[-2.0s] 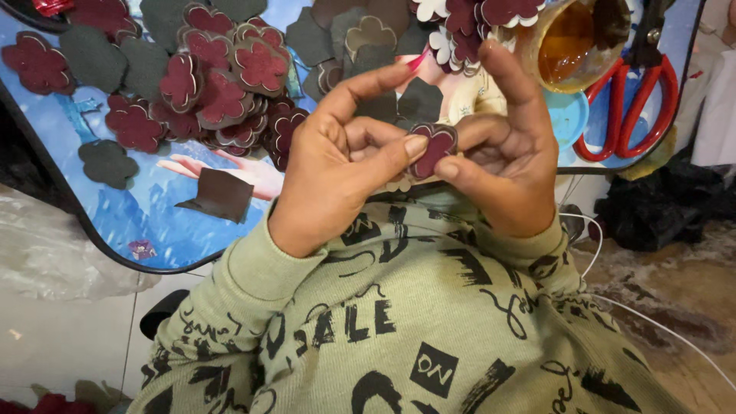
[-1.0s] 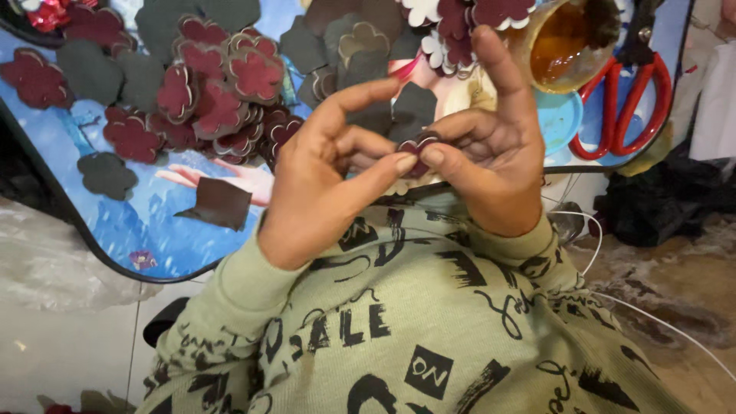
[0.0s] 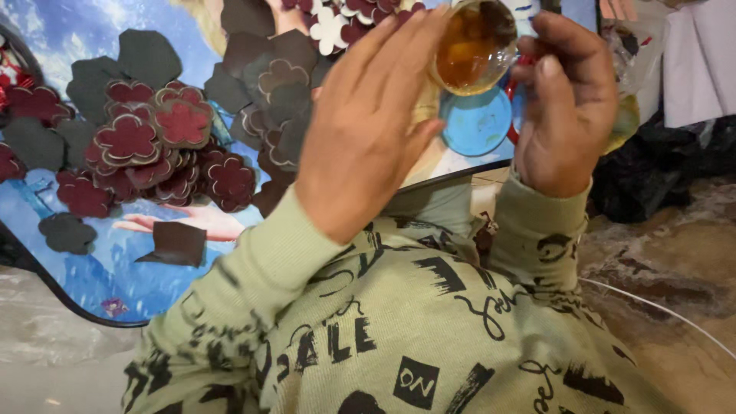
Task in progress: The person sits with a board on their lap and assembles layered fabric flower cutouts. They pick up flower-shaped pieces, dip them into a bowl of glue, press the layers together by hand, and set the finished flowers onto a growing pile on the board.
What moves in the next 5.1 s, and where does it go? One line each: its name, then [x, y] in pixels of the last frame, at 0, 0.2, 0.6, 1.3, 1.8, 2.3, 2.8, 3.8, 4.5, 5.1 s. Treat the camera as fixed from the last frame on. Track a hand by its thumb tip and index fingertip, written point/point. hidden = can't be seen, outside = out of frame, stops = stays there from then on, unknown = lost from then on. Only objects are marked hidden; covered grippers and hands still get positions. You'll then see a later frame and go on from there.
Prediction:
left hand: [434, 125]/[429, 20] [471, 106]/outside [467, 88]/outside [469, 81]/outside [466, 72]/outside [463, 78]/outside [463, 81]/outside [354, 71]/[342, 44] [351, 89]/[349, 54] [380, 35]/[375, 19]
right hand: [546, 64]/[549, 30] [548, 38]/[535, 13] [537, 43]/[528, 18] [545, 62]/[534, 45] [547, 24]/[526, 20] [561, 42]/[554, 2] [532, 92]/[527, 57] [554, 63]/outside [420, 90]/[450, 52] [449, 105]/[477, 76]

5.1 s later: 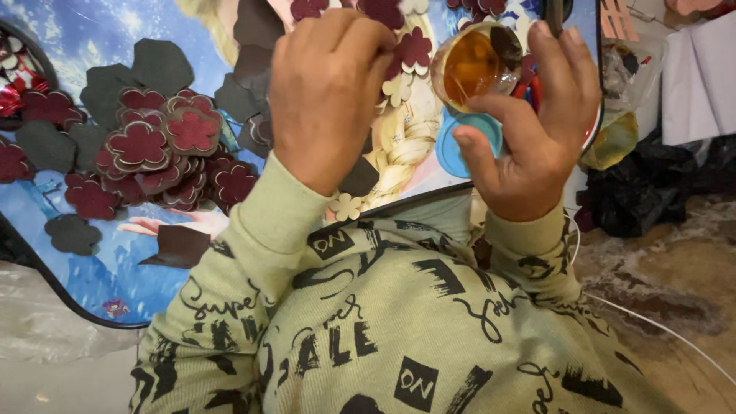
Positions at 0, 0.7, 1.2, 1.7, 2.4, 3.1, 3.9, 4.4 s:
maroon flower cutout with white back: hidden [379, 123] [384, 114] [252, 43] [155, 6] hidden hidden hidden
maroon flower cutout with white back: hidden hidden hidden hidden [397, 75] [368, 146] [351, 157] [352, 169]
left hand: [390, 57]/[386, 42] [356, 118]/[346, 73] [369, 128]/[354, 67] [242, 77]/[142, 21] [393, 98]/[393, 74] [354, 164]/[330, 91] [334, 163]/[306, 90] [328, 173]/[293, 92]
right hand: [454, 126]/[481, 98] [455, 137]/[481, 91] [495, 108]/[524, 69] [495, 104]/[511, 76] [497, 107]/[507, 78] [407, 165]/[394, 154] [384, 163]/[360, 149] [384, 164]/[389, 143]

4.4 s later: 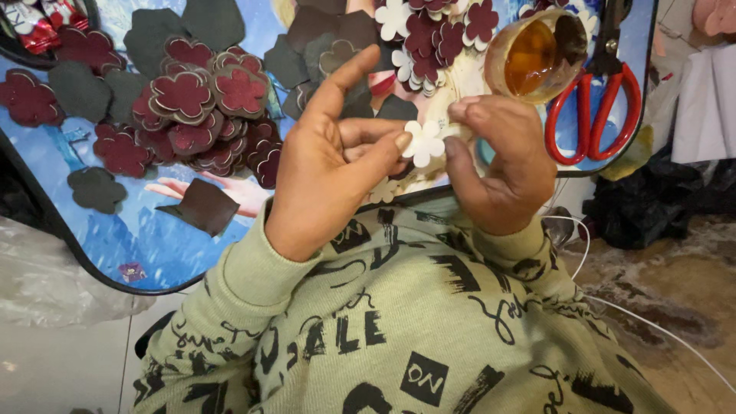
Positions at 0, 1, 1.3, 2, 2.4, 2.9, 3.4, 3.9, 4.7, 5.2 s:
maroon flower cutout with white back: [424, 143] [456, 125] [456, 132] [409, 154] [392, 160] [388, 159] [395, 147] [387, 141] [390, 143] [400, 143]
dark backing piece: hidden hidden [405, 127] [375, 136] [369, 151] [369, 151] [377, 140] [372, 133] [375, 135] [390, 137]
left hand: [402, 143]/[371, 55] [389, 140]/[389, 118] [386, 141]/[389, 126] [369, 141]/[360, 63] [367, 148]/[349, 65] [360, 138]/[342, 60] [388, 159]/[342, 57] [382, 148]/[337, 57] [378, 143]/[330, 53] [392, 158]/[342, 62]
right hand: [452, 142]/[472, 117] [475, 133]/[510, 104] [475, 136]/[514, 98] [434, 153]/[461, 81] [414, 159]/[436, 78] [408, 159]/[427, 77] [415, 152]/[443, 67] [409, 148]/[437, 68] [433, 137]/[463, 61] [428, 141]/[460, 65]

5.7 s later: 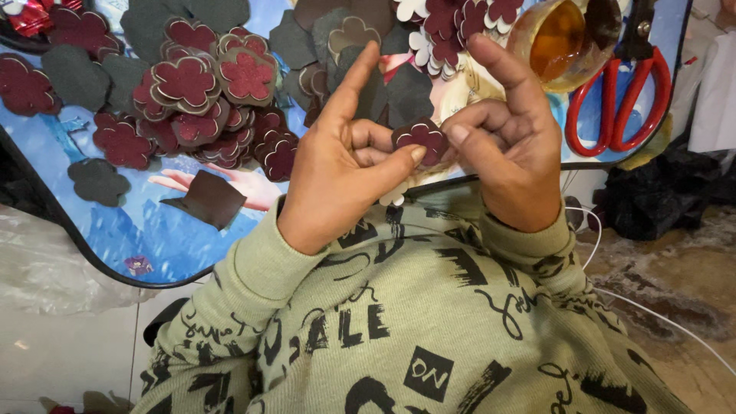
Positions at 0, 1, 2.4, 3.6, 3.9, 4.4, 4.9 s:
dark backing piece: [419, 138] [426, 135] [420, 137] outside outside stops
left hand: [416, 155]/[366, 47] [415, 161]/[367, 50] [412, 152]/[366, 48] [216, 89]/[159, 6] [421, 55]/outside [447, 50]/outside [460, 60]/[473, 9]
right hand: [456, 130]/[485, 52] [444, 136]/[489, 55] [445, 137]/[483, 44] [584, 79]/[626, 49] [541, 82]/[582, 40] [547, 82]/[583, 37] [558, 99]/[592, 62]

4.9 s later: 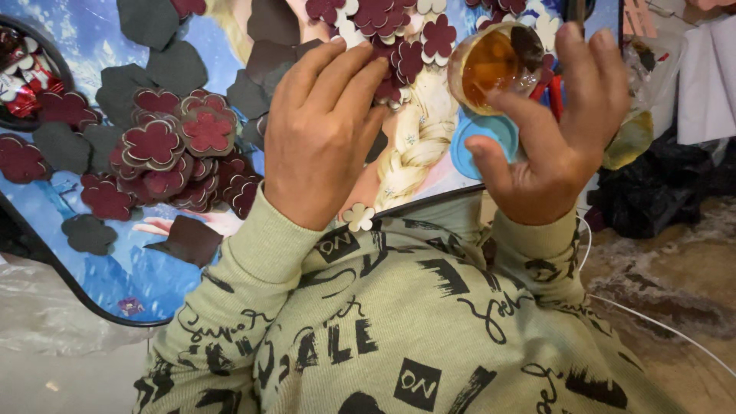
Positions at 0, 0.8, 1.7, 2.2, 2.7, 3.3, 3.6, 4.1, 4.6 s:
maroon flower cutout with white back: hidden hidden [400, 67] [344, 157] [332, 172] [339, 183] [385, 165] [389, 154] [370, 194]
left hand: [376, 107]/[373, 67] [390, 113]/[388, 74] [381, 72]/[385, 55] [330, 172]/[323, 102] [318, 186]/[284, 94] [317, 189]/[290, 102] [290, 171]/[274, 141] [304, 166]/[293, 140] [281, 155]/[326, 168]
right hand: [465, 133]/[498, 95] [487, 205]/[487, 150] [465, 161]/[462, 127] [384, 172]/[355, 157] [376, 180]/[342, 162] [369, 175]/[373, 161] [410, 163]/[424, 135] [412, 154]/[444, 119] [391, 184]/[414, 118]

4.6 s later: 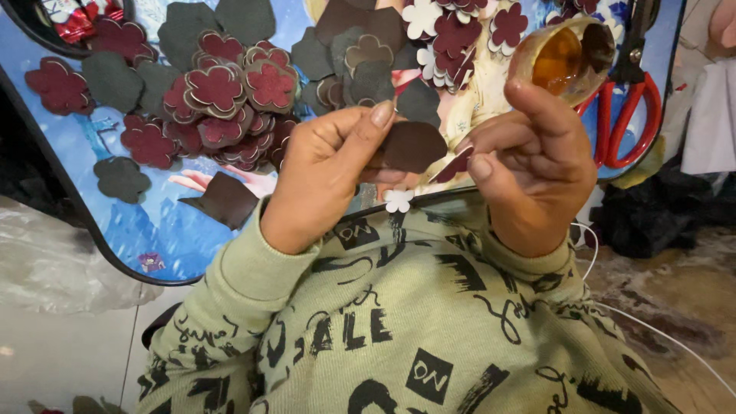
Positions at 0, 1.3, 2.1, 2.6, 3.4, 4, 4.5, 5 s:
maroon flower cutout with white back: [453, 164] [411, 146] [415, 151] [422, 149] [176, 86] [210, 86] stops
dark backing piece: [414, 146] [409, 142] [413, 148] [419, 145] [180, 90] [212, 88] stops
maroon flower cutout with white back: hidden hidden hidden hidden hidden [505, 50] [511, 61] [497, 78]
left hand: [382, 108]/[414, 131] [403, 153]/[415, 128] [409, 156]/[417, 125] [409, 156]/[407, 109] [180, 105]/[113, 46] [480, 80]/[491, 37] [495, 55]/[491, 48] [492, 82]/[493, 55]
right hand: [477, 156]/[519, 90] [438, 145]/[471, 77] [436, 154]/[468, 78] [440, 149]/[474, 73] [496, 117]/[535, 74] [543, 99]/[587, 63] [541, 93]/[587, 51] [553, 105]/[586, 103]

